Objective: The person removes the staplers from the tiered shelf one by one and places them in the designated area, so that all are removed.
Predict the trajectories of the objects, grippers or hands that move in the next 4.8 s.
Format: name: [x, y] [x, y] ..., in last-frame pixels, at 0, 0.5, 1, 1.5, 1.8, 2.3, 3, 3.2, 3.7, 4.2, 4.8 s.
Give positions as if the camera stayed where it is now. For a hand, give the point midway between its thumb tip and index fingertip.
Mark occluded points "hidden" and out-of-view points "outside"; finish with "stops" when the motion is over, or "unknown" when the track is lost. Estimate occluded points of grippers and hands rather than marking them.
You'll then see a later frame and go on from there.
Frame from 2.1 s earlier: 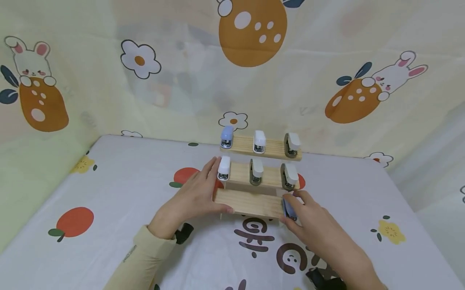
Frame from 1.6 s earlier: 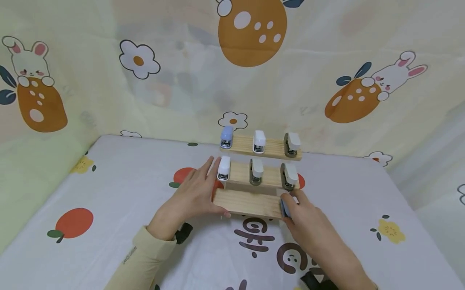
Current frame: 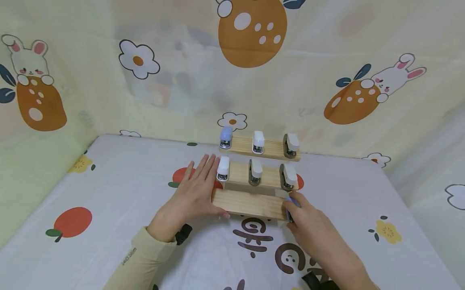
blue mini stapler: [290, 207] [305, 205] [309, 194] [306, 187] [307, 186] [306, 186] [304, 193] stops
right hand: [291, 213] [304, 210] [308, 195] [308, 184] [308, 182] [308, 182] [306, 192] [307, 192] [308, 184] [313, 172] [287, 179]

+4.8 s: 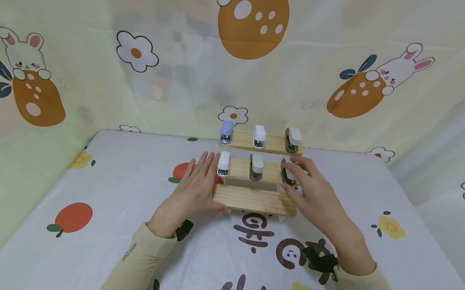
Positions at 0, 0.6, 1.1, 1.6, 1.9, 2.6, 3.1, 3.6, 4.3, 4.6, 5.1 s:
gray and cream mini stapler: [288, 172] [290, 174] [293, 177] [297, 176] [302, 175] [313, 173] [322, 171] [329, 172] [333, 180] [334, 182] [335, 186]
right hand: [288, 174] [290, 176] [293, 176] [298, 175] [302, 174] [313, 172] [322, 171] [328, 171] [330, 178] [331, 181] [334, 185]

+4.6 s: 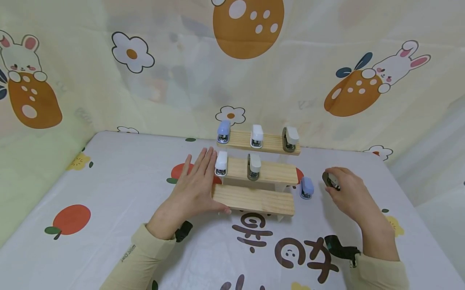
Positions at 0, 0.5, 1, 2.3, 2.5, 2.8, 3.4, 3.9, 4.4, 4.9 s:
gray and cream mini stapler: [331, 180] [333, 185] [330, 190] [326, 190] [328, 194] stops
right hand: [329, 179] [332, 184] [331, 188] [327, 188] [329, 180] [337, 171] [321, 162] [288, 162] [265, 167] [256, 171]

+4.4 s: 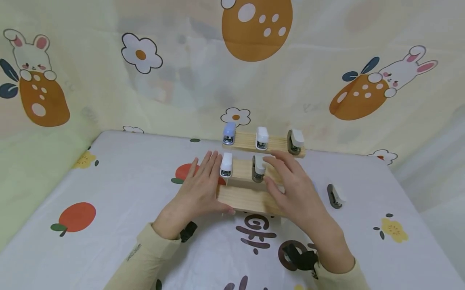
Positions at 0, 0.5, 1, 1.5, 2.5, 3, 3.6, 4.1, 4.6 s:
gray and cream mini stapler: [259, 168] [258, 169] [258, 169] [259, 169] [259, 172] [265, 172] [292, 173] [313, 171] [336, 169]
right hand: [270, 169] [261, 172] [261, 173] [264, 172] [263, 172] [269, 172] [294, 172] [315, 170] [335, 169]

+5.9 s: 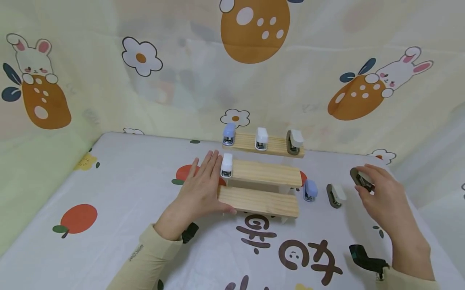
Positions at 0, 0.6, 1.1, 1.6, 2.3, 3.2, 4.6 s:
gray and cream mini stapler: [363, 179] [364, 186] [365, 191] [364, 195] [362, 197] stops
right hand: [360, 178] [363, 185] [364, 188] [364, 192] [365, 197] [358, 181] [293, 172]

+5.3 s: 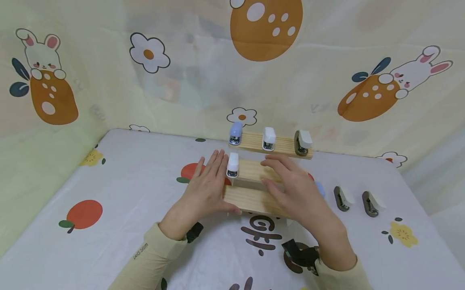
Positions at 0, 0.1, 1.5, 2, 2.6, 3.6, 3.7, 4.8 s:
white mini stapler: [232, 165] [232, 165] [242, 170] [242, 173] [249, 174] [271, 179] [274, 179] [316, 188]
right hand: [269, 172] [266, 172] [244, 172] [245, 171] [251, 171] [272, 177] [275, 177] [314, 183]

